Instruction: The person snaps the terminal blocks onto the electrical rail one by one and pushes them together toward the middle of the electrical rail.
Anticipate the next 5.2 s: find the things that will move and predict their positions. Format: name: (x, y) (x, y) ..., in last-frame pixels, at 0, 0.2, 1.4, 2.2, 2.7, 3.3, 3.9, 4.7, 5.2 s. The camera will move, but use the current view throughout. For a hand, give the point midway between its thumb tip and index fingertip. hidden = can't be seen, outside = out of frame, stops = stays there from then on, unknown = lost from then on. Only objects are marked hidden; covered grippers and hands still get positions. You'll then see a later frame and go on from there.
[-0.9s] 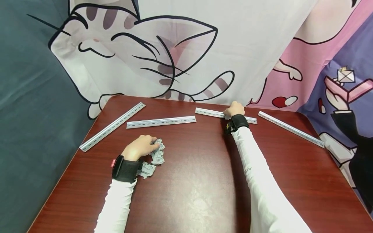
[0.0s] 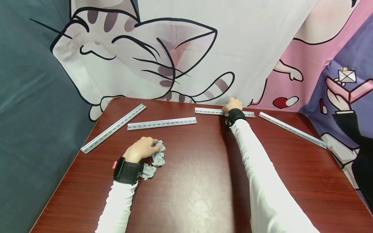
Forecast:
slotted metal rail: (162, 123) (162, 123) (162, 123) (168, 127) (177, 130) (186, 134) (201, 140) (217, 147) (223, 148)
left hand: (155, 144) (155, 144) (151, 143) (146, 142) (147, 143) (152, 144) (154, 145) (149, 147) (149, 149)
right hand: (223, 106) (223, 105) (202, 118) (176, 132) (185, 137) (195, 142) (209, 148) (228, 153) (234, 152)

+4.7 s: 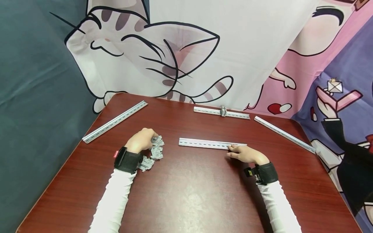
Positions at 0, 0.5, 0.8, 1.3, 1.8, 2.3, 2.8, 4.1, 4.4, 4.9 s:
gray terminal block: hidden hidden hidden (156, 143) (157, 143) (177, 142) (189, 142) stops
left hand: (150, 141) (149, 142) (149, 143) (149, 143) (150, 144) (173, 143) (183, 142) (181, 154) stops
right hand: (223, 150) (229, 150) (228, 149) (224, 148) (216, 146) (185, 139) (186, 143) stops

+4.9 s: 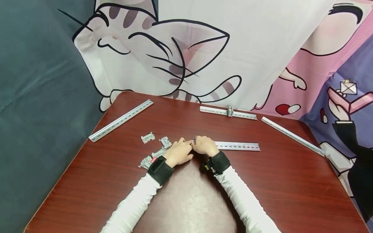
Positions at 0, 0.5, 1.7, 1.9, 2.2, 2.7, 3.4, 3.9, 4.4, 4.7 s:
gray terminal block: (166, 142) (166, 142) (167, 142) (167, 143) (168, 143) (187, 142) (203, 140) (205, 144) stops
left hand: (188, 155) (188, 156) (162, 142) (163, 144) (164, 145) (181, 143) (191, 144) (188, 158) stops
right hand: (191, 145) (191, 145) (194, 143) (197, 141) (196, 141) (189, 140) (198, 140) (201, 143) stops

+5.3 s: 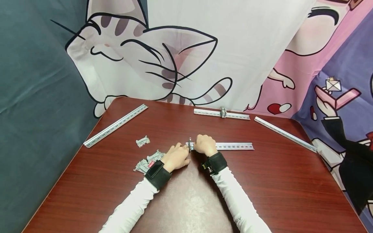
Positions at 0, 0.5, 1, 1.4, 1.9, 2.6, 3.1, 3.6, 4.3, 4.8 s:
gray terminal block: (143, 141) (143, 141) (143, 141) (144, 141) (151, 139) (181, 134) (188, 135) (223, 134) (238, 143) (238, 144)
left hand: (183, 157) (178, 156) (157, 140) (141, 141) (148, 140) (175, 135) (181, 136) (183, 151) (185, 154) (185, 154)
right hand: (193, 144) (193, 144) (193, 144) (192, 144) (194, 141) (180, 139) (186, 135) (220, 134) (235, 142) (235, 142)

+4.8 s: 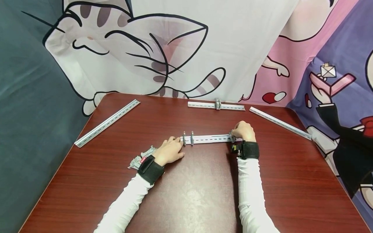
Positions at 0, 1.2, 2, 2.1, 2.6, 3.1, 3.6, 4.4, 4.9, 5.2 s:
gray terminal block: (233, 137) (232, 136) (232, 136) (228, 136) (226, 136) (224, 136) (219, 136) stops
right hand: (229, 134) (229, 137) (227, 137) (226, 137) (224, 137) (221, 137) (215, 134) (187, 138) (191, 139) (193, 138)

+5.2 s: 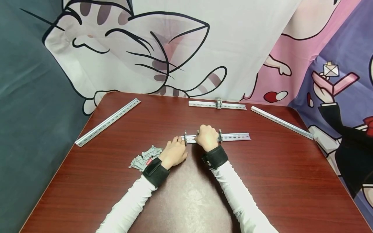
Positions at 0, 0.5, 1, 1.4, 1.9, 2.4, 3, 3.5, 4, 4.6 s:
gray terminal block: (198, 137) (201, 136) (202, 137) (203, 136) (204, 136) (205, 136) (210, 136) (214, 136) (215, 136) (217, 136)
right hand: (194, 137) (197, 137) (199, 137) (200, 136) (201, 136) (201, 136) (207, 134) (211, 134) (212, 135) (215, 134)

